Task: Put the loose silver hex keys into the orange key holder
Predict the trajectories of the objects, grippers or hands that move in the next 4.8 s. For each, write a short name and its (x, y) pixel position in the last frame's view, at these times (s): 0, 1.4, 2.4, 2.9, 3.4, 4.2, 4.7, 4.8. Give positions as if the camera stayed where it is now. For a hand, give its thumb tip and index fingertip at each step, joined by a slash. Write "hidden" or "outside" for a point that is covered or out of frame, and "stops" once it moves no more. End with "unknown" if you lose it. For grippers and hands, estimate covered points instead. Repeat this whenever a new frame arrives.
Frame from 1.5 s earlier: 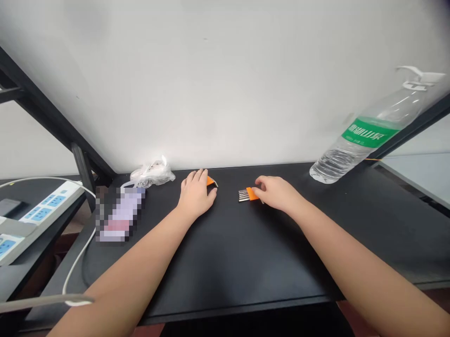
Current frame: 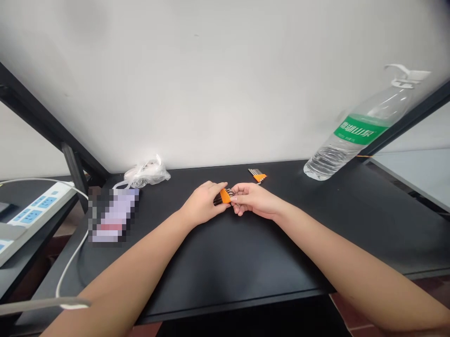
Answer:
bunch of silver hex keys: (231, 194) (235, 192) (245, 199) (247, 198) (248, 197) (241, 196) (237, 196) (237, 196)
left hand: (226, 205)/(228, 184) (225, 206)/(221, 203) (221, 203)/(221, 197) (221, 203)/(221, 197) (221, 203)/(221, 198) (222, 203)/(222, 195) (222, 203)/(224, 190) (222, 202)/(223, 184)
right hand: (232, 199)/(233, 199) (239, 182)/(247, 190) (240, 183)/(252, 191) (249, 188)/(260, 192) (251, 188)/(248, 192) (253, 196)/(246, 194) (245, 200)/(245, 198) (245, 201)/(244, 199)

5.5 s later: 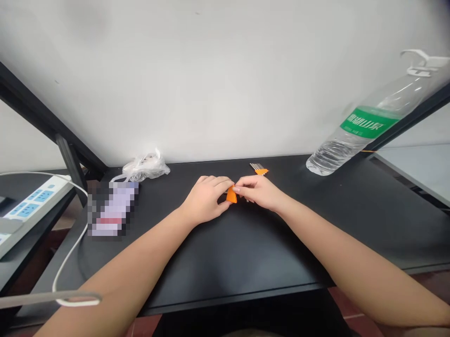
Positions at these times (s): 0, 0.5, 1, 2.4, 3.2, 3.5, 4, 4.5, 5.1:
orange hex key holder: (231, 196) (219, 185) (221, 186) (219, 186) (220, 188) (225, 191) (221, 187) stops
left hand: (229, 201)/(236, 187) (220, 192)/(220, 178) (223, 194)/(220, 180) (218, 192)/(220, 178) (221, 197)/(220, 186) (227, 199)/(226, 187) (220, 194)/(227, 179) (219, 192)/(223, 177) (222, 193)/(222, 178)
right hand: (234, 189)/(236, 196) (248, 180)/(253, 187) (252, 183)/(258, 186) (247, 198)/(246, 198) (244, 189)/(242, 194) (232, 195)/(233, 193) (236, 192)/(238, 193) (248, 195)/(250, 199) (247, 184)/(244, 189)

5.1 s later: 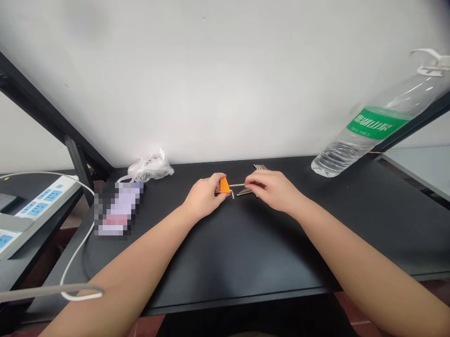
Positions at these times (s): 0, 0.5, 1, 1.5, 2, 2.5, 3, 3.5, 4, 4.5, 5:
orange hex key holder: (224, 185) (227, 188) (228, 189) (227, 188) (231, 192) (232, 193) (228, 189) stops
bunch of silver hex keys: (240, 189) (240, 192) (242, 193) (242, 191) (239, 195) (239, 199) (244, 191) (247, 190) (238, 188) stops
left hand: (226, 194)/(226, 179) (231, 197)/(229, 182) (232, 197)/(231, 182) (231, 197)/(231, 182) (234, 201)/(234, 186) (234, 202)/(235, 189) (232, 197)/(231, 183) (230, 196)/(231, 184) (232, 198)/(232, 185) stops
right hand: (252, 185)/(249, 190) (249, 190)/(243, 194) (253, 195)/(250, 197) (254, 196)/(254, 196) (250, 195)/(241, 196) (237, 197)/(238, 197) (255, 194)/(253, 196) (260, 197)/(262, 199) (250, 188)/(248, 192) (251, 187)/(247, 192) (248, 191)/(242, 194)

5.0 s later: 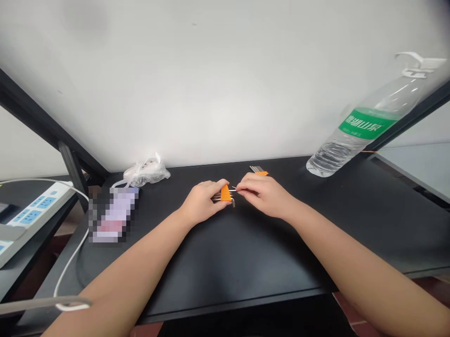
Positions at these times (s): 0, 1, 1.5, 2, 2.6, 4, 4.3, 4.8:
left hand: (229, 203)/(230, 187) (228, 200)/(229, 183) (229, 201)/(231, 184) (229, 202)/(231, 185) (230, 203)/(231, 186) (235, 205)/(239, 190) (230, 202)/(235, 186) (230, 202)/(233, 184)
right hand: (243, 193)/(237, 196) (251, 199)/(252, 201) (247, 193)/(243, 196) (248, 189)/(242, 193) (250, 189)/(240, 192) (237, 195)/(237, 190) (242, 186)/(245, 189) (255, 193)/(256, 196)

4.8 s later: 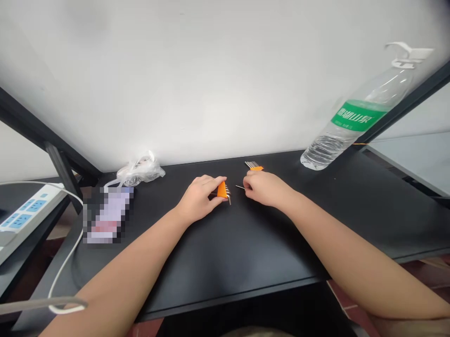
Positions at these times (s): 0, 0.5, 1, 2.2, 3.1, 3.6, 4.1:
right hand: (250, 188)/(251, 192) (246, 189)/(246, 190) (242, 187)/(241, 192) (252, 194)/(253, 194) (238, 191)/(236, 190) (231, 183)/(236, 185) (254, 168)/(253, 166)

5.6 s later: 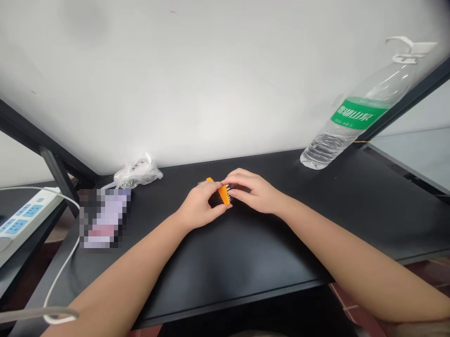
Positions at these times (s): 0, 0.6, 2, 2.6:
orange hex key holder: (224, 195) (225, 196) (215, 194) (217, 194)
bunch of silver hex keys: (229, 192) (230, 196) (235, 188) (239, 191)
left hand: (229, 205)/(228, 191) (232, 210)/(232, 194) (225, 203)/(213, 200) (226, 204)/(214, 201)
right hand: (232, 193)/(222, 186) (228, 193)/(231, 201) (240, 179)/(247, 188) (242, 181)/(255, 187)

